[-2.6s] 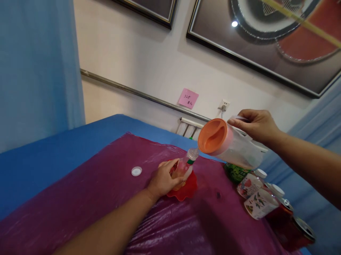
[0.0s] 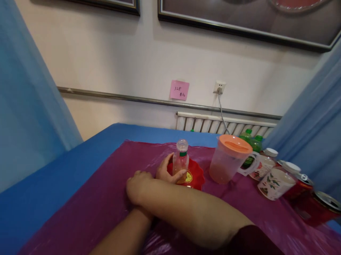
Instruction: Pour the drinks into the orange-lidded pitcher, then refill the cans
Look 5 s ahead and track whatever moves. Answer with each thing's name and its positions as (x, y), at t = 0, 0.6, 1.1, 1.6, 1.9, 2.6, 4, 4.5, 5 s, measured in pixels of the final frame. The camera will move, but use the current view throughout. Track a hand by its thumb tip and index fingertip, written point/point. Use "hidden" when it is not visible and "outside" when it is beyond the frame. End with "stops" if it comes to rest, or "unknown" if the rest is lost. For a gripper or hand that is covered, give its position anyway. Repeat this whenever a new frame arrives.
clear pitcher with orange lid: (229, 159) (229, 159) (229, 159) (229, 159) (229, 159) (229, 159) (229, 159) (229, 157) (230, 148)
white bottle cap: hidden (134, 205) (184, 215) (205, 198) (208, 197) stops
left hand: (182, 170)/(173, 154) (183, 167)/(172, 152) (182, 164)/(169, 151) (181, 166)/(169, 152) (181, 165)/(168, 152) (180, 163)/(168, 151) (181, 163)/(169, 151) (181, 165)/(170, 152) (183, 168)/(174, 154)

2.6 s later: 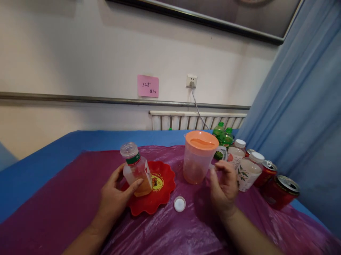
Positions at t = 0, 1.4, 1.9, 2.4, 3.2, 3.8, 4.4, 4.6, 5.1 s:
clear pitcher with orange lid: (199, 157) (199, 157) (199, 159) (197, 150) (179, 134) stops
small clear bottle with green neck band: (137, 171) (139, 171) (141, 171) (143, 175) (143, 179) stops
left hand: (140, 177)/(129, 164) (142, 177)/(130, 163) (143, 179)/(132, 164) (145, 183)/(136, 166) (145, 190)/(138, 169) stops
right hand: (214, 172)/(217, 166) (224, 158)/(217, 162) (222, 157)/(219, 162) (214, 131)/(219, 143) (164, 108)/(188, 113) (150, 110)/(183, 112) (153, 111)/(185, 112) (151, 110)/(182, 112) (150, 110)/(181, 111)

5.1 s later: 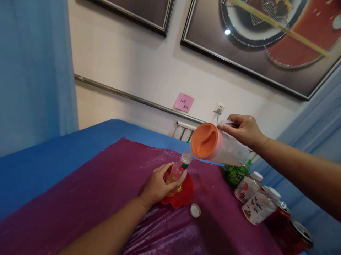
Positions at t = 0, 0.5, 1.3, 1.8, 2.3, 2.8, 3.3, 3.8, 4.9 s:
right hand: (217, 125)/(233, 131) (218, 124)/(234, 129) (217, 124)/(236, 129) (218, 123)/(237, 128) (218, 122)/(237, 127) stops

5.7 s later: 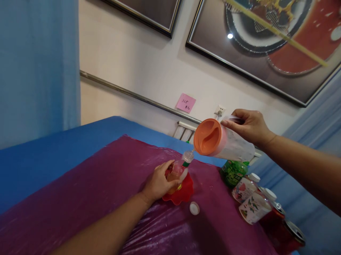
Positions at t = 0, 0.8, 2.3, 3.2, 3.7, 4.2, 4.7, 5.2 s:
right hand: (220, 122)/(239, 127) (219, 123)/(238, 127) (219, 123)/(237, 127) (216, 125)/(235, 129) (215, 126)/(235, 130) (215, 127)/(233, 130) (214, 127)/(232, 130) (212, 129)/(228, 131)

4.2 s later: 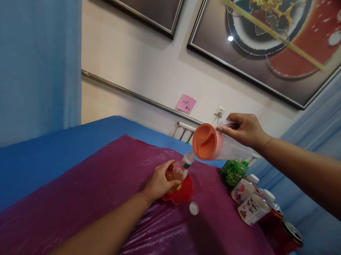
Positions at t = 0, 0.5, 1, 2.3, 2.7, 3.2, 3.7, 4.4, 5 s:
clear pitcher with orange lid: (222, 145) (221, 144) (220, 144) (213, 144) (214, 144) (214, 144) (214, 144) (218, 160) (220, 168)
left hand: (179, 182)/(176, 161) (179, 182)/(176, 161) (179, 182)/(175, 161) (179, 182)/(176, 161) (179, 182)/(176, 162) (179, 182)/(176, 161) (179, 182)/(175, 161) (180, 178)/(174, 159) (179, 174)/(172, 159)
right hand: (216, 128)/(234, 131) (214, 128)/(232, 131) (212, 130)/(229, 132) (207, 136)/(220, 132) (209, 135)/(221, 132) stops

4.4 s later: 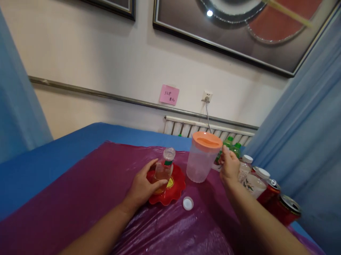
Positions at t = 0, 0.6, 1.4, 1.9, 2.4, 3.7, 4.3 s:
clear pitcher with orange lid: (201, 152) (208, 159) stops
white bottle cap: (188, 203) (188, 203) (188, 204) (193, 190) (187, 152) (174, 158) (172, 157)
left hand: (165, 179)/(158, 160) (165, 176)/(156, 160) (166, 176)/(157, 160) (167, 177)/(160, 160) (165, 180)/(160, 163) (167, 183)/(162, 166) (166, 181)/(161, 164)

